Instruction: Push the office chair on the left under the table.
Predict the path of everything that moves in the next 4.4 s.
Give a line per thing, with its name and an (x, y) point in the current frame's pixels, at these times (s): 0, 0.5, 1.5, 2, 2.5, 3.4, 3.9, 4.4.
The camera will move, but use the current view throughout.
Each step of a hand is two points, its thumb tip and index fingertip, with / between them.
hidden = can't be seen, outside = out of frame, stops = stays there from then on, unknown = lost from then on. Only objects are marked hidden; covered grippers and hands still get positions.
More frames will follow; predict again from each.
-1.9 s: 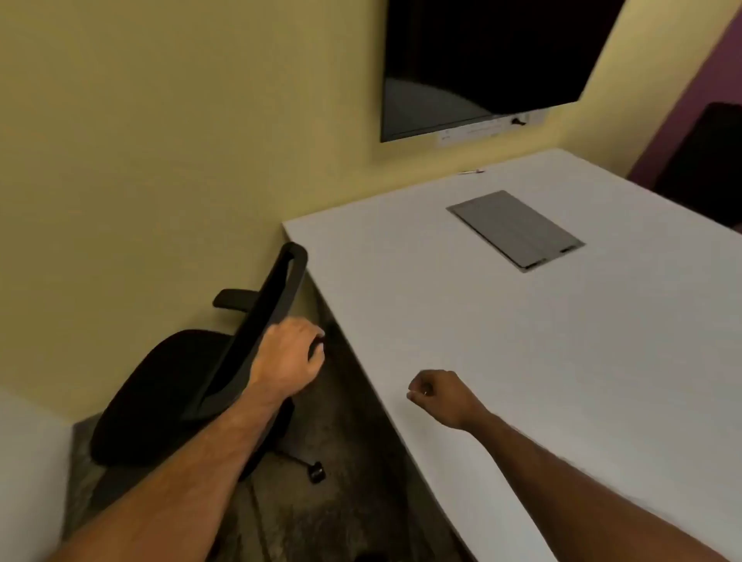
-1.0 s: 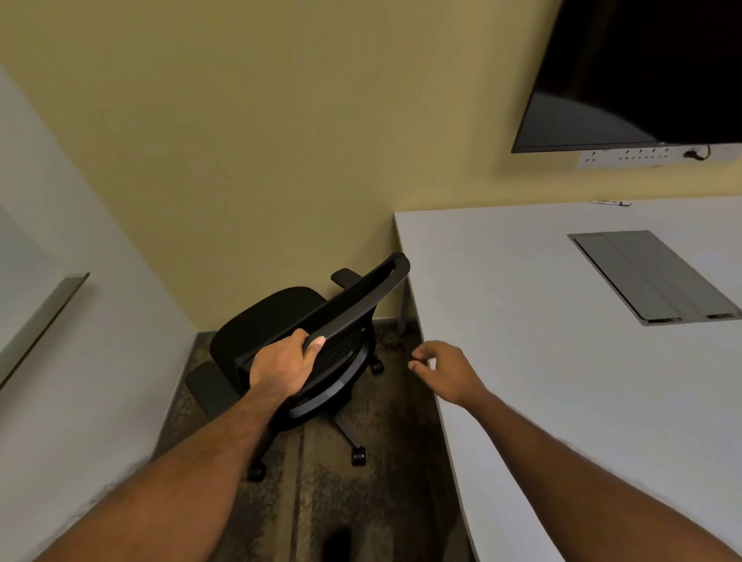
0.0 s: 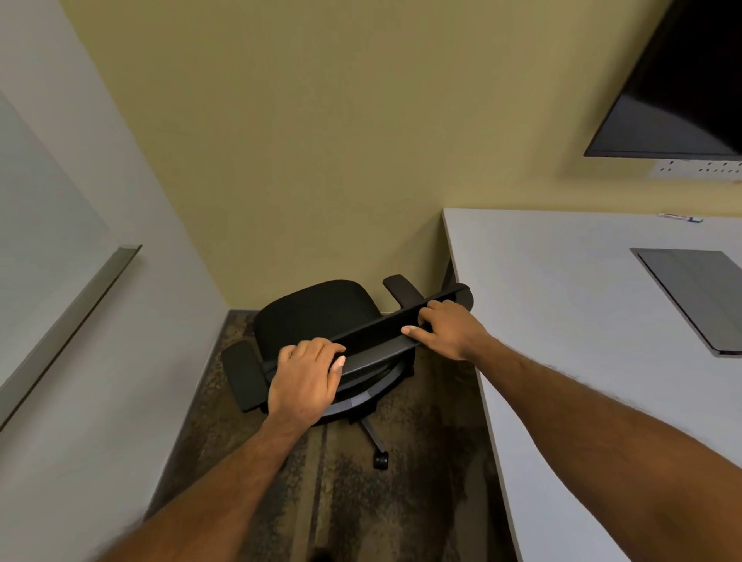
black office chair with slotted top: (344, 345) (339, 348) (344, 373) (368, 373) (376, 364) (386, 340) (394, 319) (391, 288)
left hand: (338, 356)/(338, 350) (351, 373)/(324, 333) (325, 407)/(313, 352) (320, 393)/(331, 341) (335, 375)/(353, 329) (342, 333)/(362, 294) (349, 305)/(372, 270) (363, 274)/(390, 250)
right hand: (403, 326)/(423, 330) (383, 347)/(419, 351) (367, 406)/(408, 410) (379, 420)/(393, 396) (391, 409)/(432, 377) (380, 376)/(429, 370) (374, 344)/(422, 352) (370, 305)/(419, 321)

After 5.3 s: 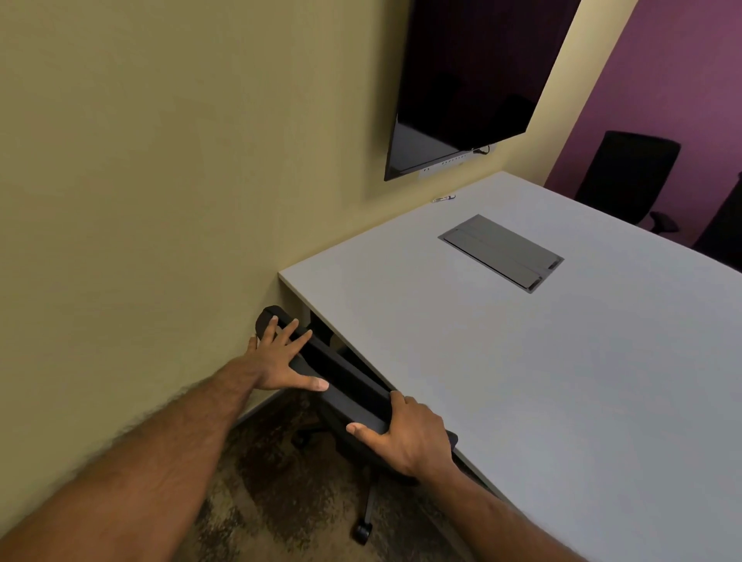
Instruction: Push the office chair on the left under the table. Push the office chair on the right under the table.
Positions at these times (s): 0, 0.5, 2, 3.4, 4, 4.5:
black office chair with slotted top: (350, 396) (344, 365) (326, 385) hidden hidden hidden
left hand: (325, 386)/(308, 331) (313, 359)/(306, 308) (335, 354)/(341, 325) outside outside outside
right hand: (347, 422)/(386, 404) (330, 394)/(374, 385) (379, 407)/(391, 392) outside unknown

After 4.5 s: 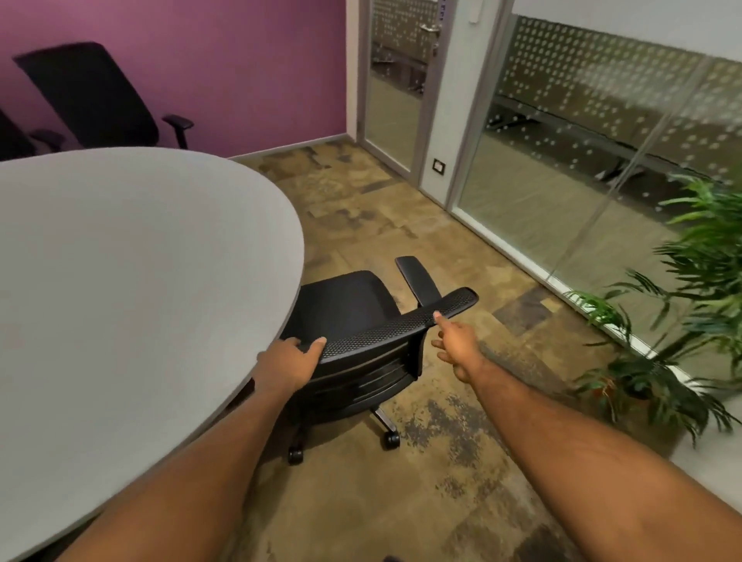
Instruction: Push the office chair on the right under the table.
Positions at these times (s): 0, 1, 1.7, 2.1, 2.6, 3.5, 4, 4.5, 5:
black office chair with ribbed mesh back: (354, 342) (374, 361) (372, 398) (358, 449) (342, 515) (304, 555) outside outside outside
left hand: (322, 337)/(298, 344) (338, 371)/(321, 370) (339, 415)/(320, 408) (335, 472)/(308, 467) (320, 551)/(284, 545) outside outside outside outside
right hand: (434, 314)/(439, 324) (430, 334)/(444, 332) (443, 370)/(459, 368) (454, 414)/(466, 409) (456, 467)/(467, 465) (417, 465)/(452, 454) (342, 478)/(364, 445) (315, 478)/(338, 466) (282, 481)/(311, 467)

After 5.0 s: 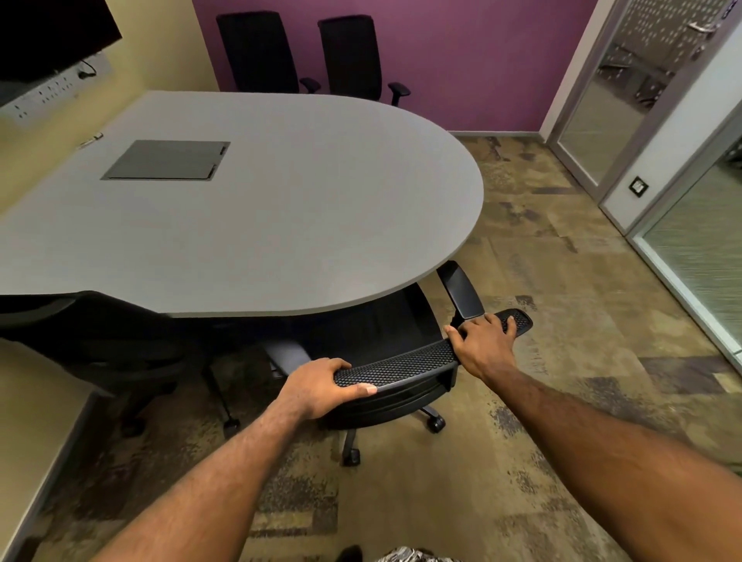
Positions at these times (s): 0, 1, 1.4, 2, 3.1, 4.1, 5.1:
black office chair with ribbed mesh back: (380, 362) (373, 365) (371, 365) (375, 359) (371, 350) (372, 346) (377, 336)
left hand: (378, 384)/(353, 366) (355, 376)/(338, 353) (353, 369)/(341, 345) (361, 347)/(345, 328) (355, 321)/(340, 305) (359, 297)/(343, 290) (375, 288)/(357, 281)
right hand: (449, 325)/(463, 336) (437, 318)/(446, 329) (439, 315)/(446, 327) (437, 298)/(443, 308) (423, 280)/(437, 289) (417, 278)/(428, 267) (427, 266)/(434, 256)

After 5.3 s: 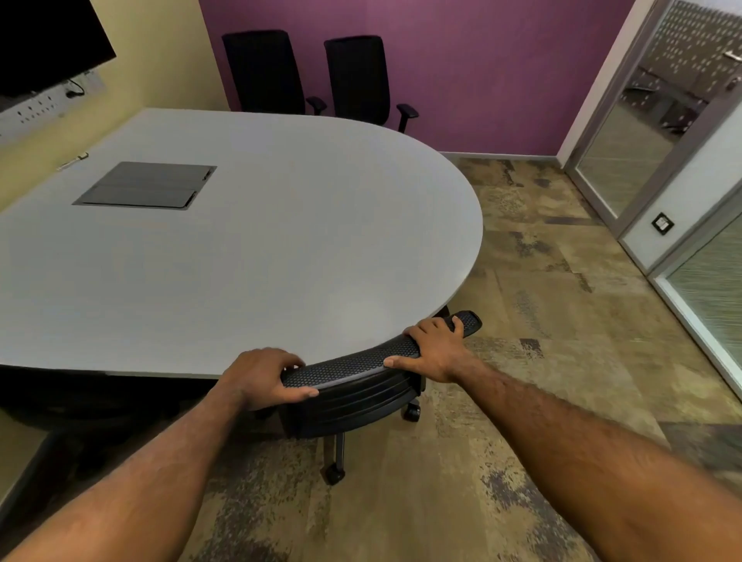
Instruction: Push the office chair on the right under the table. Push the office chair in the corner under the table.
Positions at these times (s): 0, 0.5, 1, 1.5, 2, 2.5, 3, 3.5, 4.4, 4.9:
black office chair with ribbed mesh back: (354, 392) (349, 392) (409, 362) (409, 362) (409, 362) hidden hidden hidden hidden hidden
left hand: (318, 389)/(306, 364) (354, 362)/(336, 350) (402, 295)/(380, 297) (437, 264)/(416, 267) (502, 223)/(477, 227) (538, 195)/(513, 200) (531, 157)/(512, 159) (521, 135)/(501, 140) (469, 121)/(458, 125) (439, 112)/(433, 116)
right hand: (388, 357)/(405, 331) (417, 335)/(430, 325) (494, 307)/(510, 303) (543, 284)/(559, 287) (591, 242)/(604, 246) (600, 199)/(609, 203) (588, 157)/(598, 163) (564, 132)/(571, 138) (507, 113)/(508, 115) (473, 100)/(473, 103)

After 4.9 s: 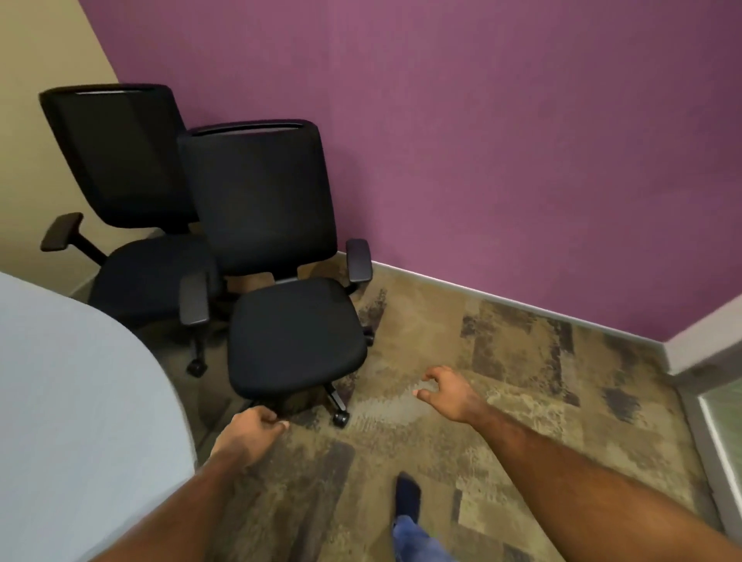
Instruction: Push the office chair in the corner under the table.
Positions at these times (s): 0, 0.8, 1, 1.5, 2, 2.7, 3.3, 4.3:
black office chair with slotted top: (278, 267) (278, 267) (278, 267) (278, 267) (267, 239) (272, 241) (301, 236) (311, 251)
left hand: (287, 424)/(277, 420) (316, 293)/(317, 295) (317, 257)/(320, 259) (326, 158)/(319, 159) (303, 110)/(285, 117) (325, 125)/(308, 122) (363, 131)/(346, 127) (389, 147)/(388, 164)
right hand: (413, 391)/(424, 381) (412, 249)/(416, 251) (409, 223)/(415, 226) (395, 181)/(402, 186) (375, 157)/(381, 163) (333, 136)/(339, 141) (295, 122)/(278, 113) (341, 147)/(338, 153)

